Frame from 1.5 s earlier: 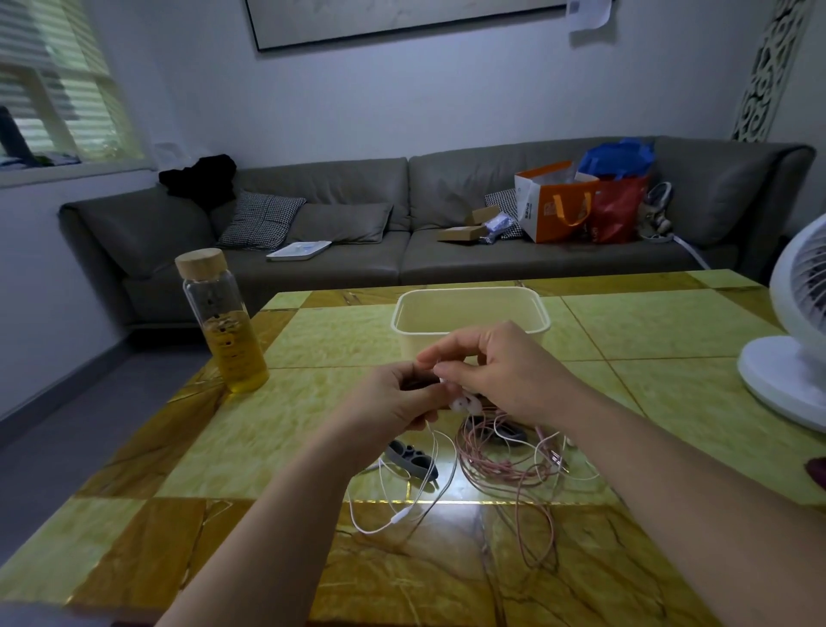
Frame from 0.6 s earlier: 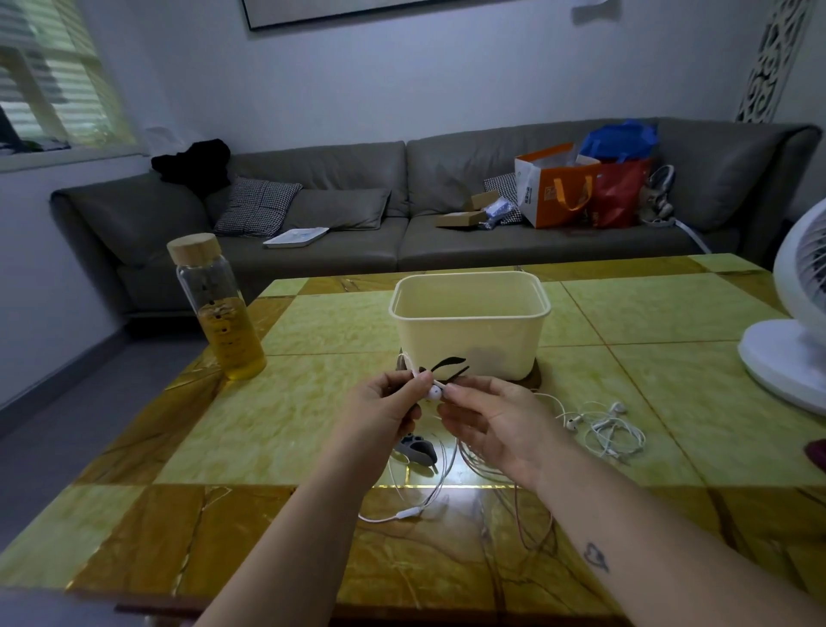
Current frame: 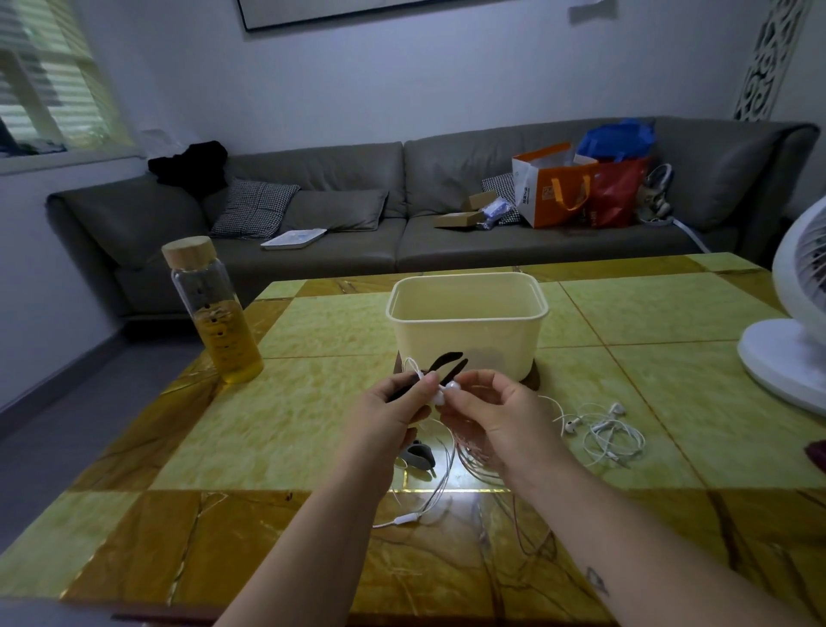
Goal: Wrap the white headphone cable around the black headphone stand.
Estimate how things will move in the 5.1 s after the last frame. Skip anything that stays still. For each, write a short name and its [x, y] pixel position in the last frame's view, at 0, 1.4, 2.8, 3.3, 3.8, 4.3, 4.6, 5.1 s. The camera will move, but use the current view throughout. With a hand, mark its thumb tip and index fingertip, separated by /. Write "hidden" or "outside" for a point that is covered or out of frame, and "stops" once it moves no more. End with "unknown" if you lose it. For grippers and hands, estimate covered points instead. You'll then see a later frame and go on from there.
white wired earphones: [443, 393] [446, 387] [451, 380] [455, 376] [453, 380] [447, 432] [448, 454] [443, 424]
black headphone stand (cable winder): [435, 372] [442, 362] [446, 355] [450, 351] [448, 353] [454, 412] [465, 432] [454, 400]
left hand: [436, 375]/[438, 376] [443, 367]/[446, 364] [448, 362]/[452, 357] [454, 359]/[454, 344] [453, 361]/[452, 339] [456, 420]/[447, 396] [461, 446]/[444, 410] [448, 411]/[438, 373]
right hand: [442, 390]/[451, 383] [444, 388]/[450, 374] [450, 376]/[457, 367] [456, 370]/[464, 361] [451, 372]/[457, 366] [470, 335]/[446, 333] [446, 359]/[418, 391] [432, 374]/[423, 392]

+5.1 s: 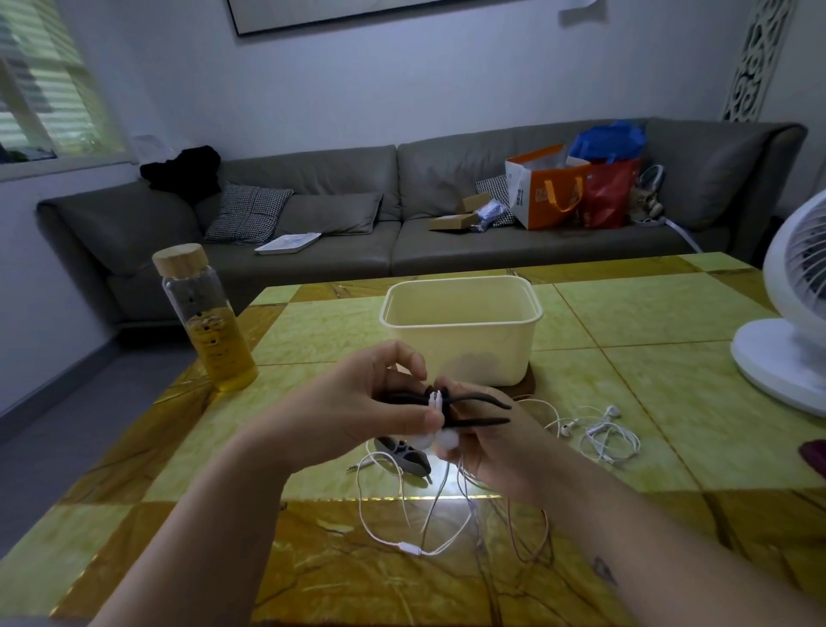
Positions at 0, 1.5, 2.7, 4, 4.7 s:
white wired earphones: [436, 433] [440, 375] [448, 389] [420, 378] [469, 396]
black headphone stand (cable winder): [447, 408] [431, 374] [431, 385] [404, 376] [451, 386]
left hand: [440, 420]/[431, 382] [435, 365]/[439, 368] [441, 386]/[432, 373] [417, 374]/[409, 366] [454, 392]/[457, 371]
right hand: [425, 383]/[416, 401] [445, 378]/[441, 359] [451, 335]/[461, 348] [419, 417]/[420, 437] [466, 311]/[474, 321]

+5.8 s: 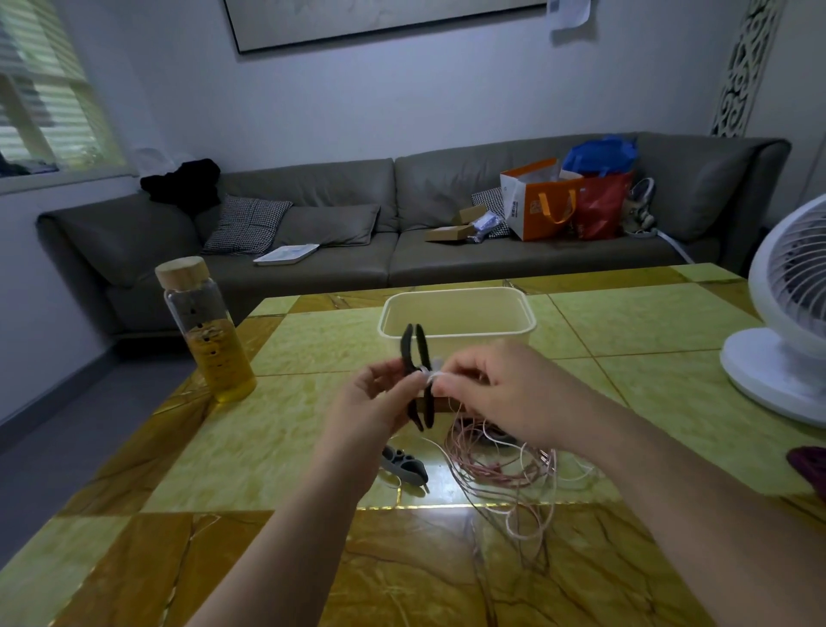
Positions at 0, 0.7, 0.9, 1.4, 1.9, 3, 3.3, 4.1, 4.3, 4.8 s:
white wired earphones: [432, 378] [487, 384] [444, 352] [432, 381] [485, 400] [446, 417] [460, 407] [430, 390] [451, 403] [455, 377]
black headphone stand (cable winder): [418, 376] [470, 380] [431, 357] [424, 378] [471, 394] [435, 408] [447, 396] [419, 385] [439, 397] [444, 371]
left hand: [425, 379]/[419, 364] [469, 389]/[471, 366] [428, 364]/[442, 348] [432, 380]/[425, 366] [472, 399]/[477, 377] [433, 415]/[441, 396] [442, 400]/[452, 383] [417, 388]/[416, 370] [434, 401]/[440, 381] [435, 380]/[456, 361]
right hand: [429, 377]/[429, 400] [442, 359]/[447, 391] [445, 365]/[454, 405] [428, 374]/[435, 400] [456, 329]/[470, 347] [471, 304]/[475, 314] [483, 300]/[481, 316] [431, 356]/[434, 378] [448, 320]/[456, 338] [440, 352]/[441, 380]

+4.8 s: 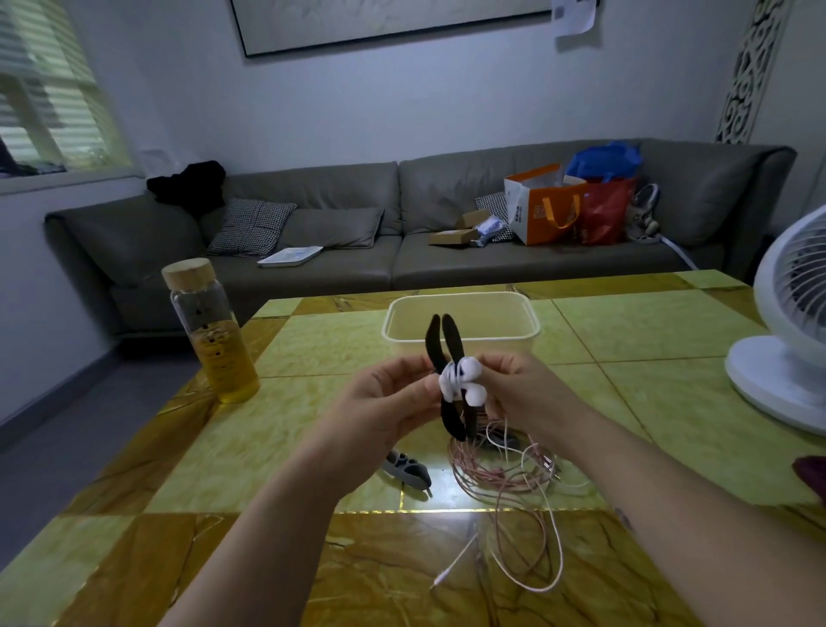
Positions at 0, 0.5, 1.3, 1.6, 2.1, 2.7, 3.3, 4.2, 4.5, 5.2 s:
white wired earphones: [461, 381] [467, 408] [409, 360] [454, 401] [436, 340] [435, 375] [476, 405] [470, 366] [408, 348] [461, 390]
black headphone stand (cable winder): [450, 376] [456, 406] [399, 364] [443, 393] [428, 345] [428, 373] [464, 398] [461, 369] [405, 358] [447, 389]
left hand: [442, 385]/[462, 366] [453, 403]/[461, 390] [400, 364]/[406, 354] [439, 399]/[445, 376] [420, 349]/[437, 331] [430, 376]/[427, 364] [458, 403]/[469, 381] [454, 372]/[474, 359] [405, 355]/[418, 348] [451, 389]/[451, 375]
right hand: [446, 357]/[446, 384] [469, 287]/[463, 314] [425, 392]/[431, 414] [444, 332]/[450, 341] [436, 364]/[432, 397] [436, 371]/[441, 384] [463, 319]/[475, 333] [438, 370]/[437, 396] [438, 398]/[427, 415] [446, 340]/[454, 348]

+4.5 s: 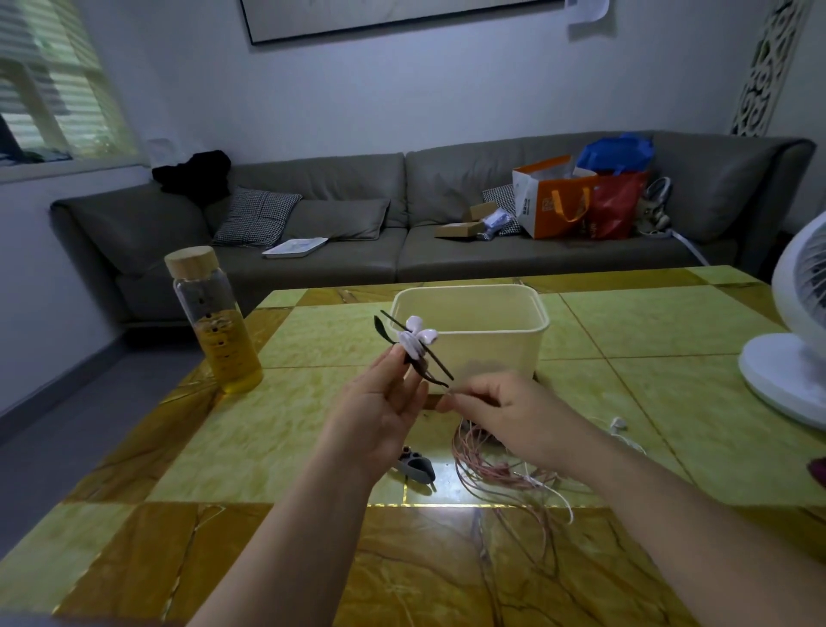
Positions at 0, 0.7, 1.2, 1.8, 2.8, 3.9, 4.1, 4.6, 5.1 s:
white wired earphones: [414, 339] [469, 384] [503, 367] [417, 339] [487, 407] [431, 356] [452, 374] [491, 411] [450, 349]
black headphone stand (cable winder): [412, 349] [454, 382] [488, 364] [416, 351] [476, 399] [424, 366] [445, 378] [477, 404] [444, 354]
left hand: [411, 346]/[425, 339] [458, 382]/[458, 368] [481, 378]/[489, 352] [412, 349]/[424, 345] [476, 405]/[476, 381] [423, 362]/[431, 355] [448, 372]/[447, 365] [470, 406]/[480, 385] [447, 357]/[451, 340]
right hand: [445, 391]/[433, 408] [455, 331]/[462, 339] [467, 340]/[467, 362] [460, 378]/[445, 379] [489, 331]/[499, 331] [452, 387]/[460, 401] [447, 384]/[451, 399] [481, 334]/[491, 339] [461, 374]/[441, 384]

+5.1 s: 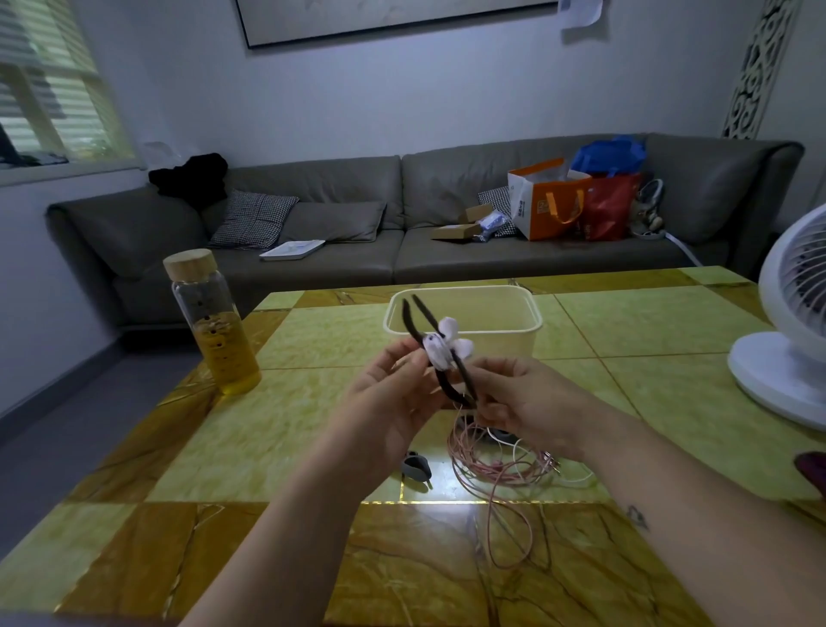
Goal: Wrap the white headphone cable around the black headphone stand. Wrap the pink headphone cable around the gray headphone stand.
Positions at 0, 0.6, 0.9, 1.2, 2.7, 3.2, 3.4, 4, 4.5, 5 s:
white wired earphones: [444, 348] [427, 353] [460, 381] [452, 381] [472, 388] [468, 389] [446, 372] [488, 307] hidden hidden
black headphone stand (cable winder): [438, 353] [416, 362] [445, 379] [445, 379] [463, 379] [457, 378] [441, 368] [492, 308] hidden hidden
loosely coiled white earphones: [577, 474] [577, 474] [577, 474] [577, 474] [577, 474] [577, 474] [577, 474] [577, 474] [577, 474] [597, 446]
left hand: [440, 355]/[444, 339] [417, 357]/[425, 351] [447, 366]/[448, 355] [459, 379]/[461, 355] [471, 393]/[462, 350] [463, 392]/[455, 349] [447, 381]/[442, 357] [428, 430]/[433, 412] [424, 463]/[430, 438] [432, 455]/[436, 435]
right hand: [454, 371]/[435, 382] [435, 380]/[432, 388] [440, 360]/[443, 354] [447, 367]/[455, 357] [450, 360]/[458, 356] [445, 357]/[455, 355] [456, 369]/[447, 356] [499, 309]/[491, 299] [537, 379]/[523, 371] [588, 423]/[585, 427]

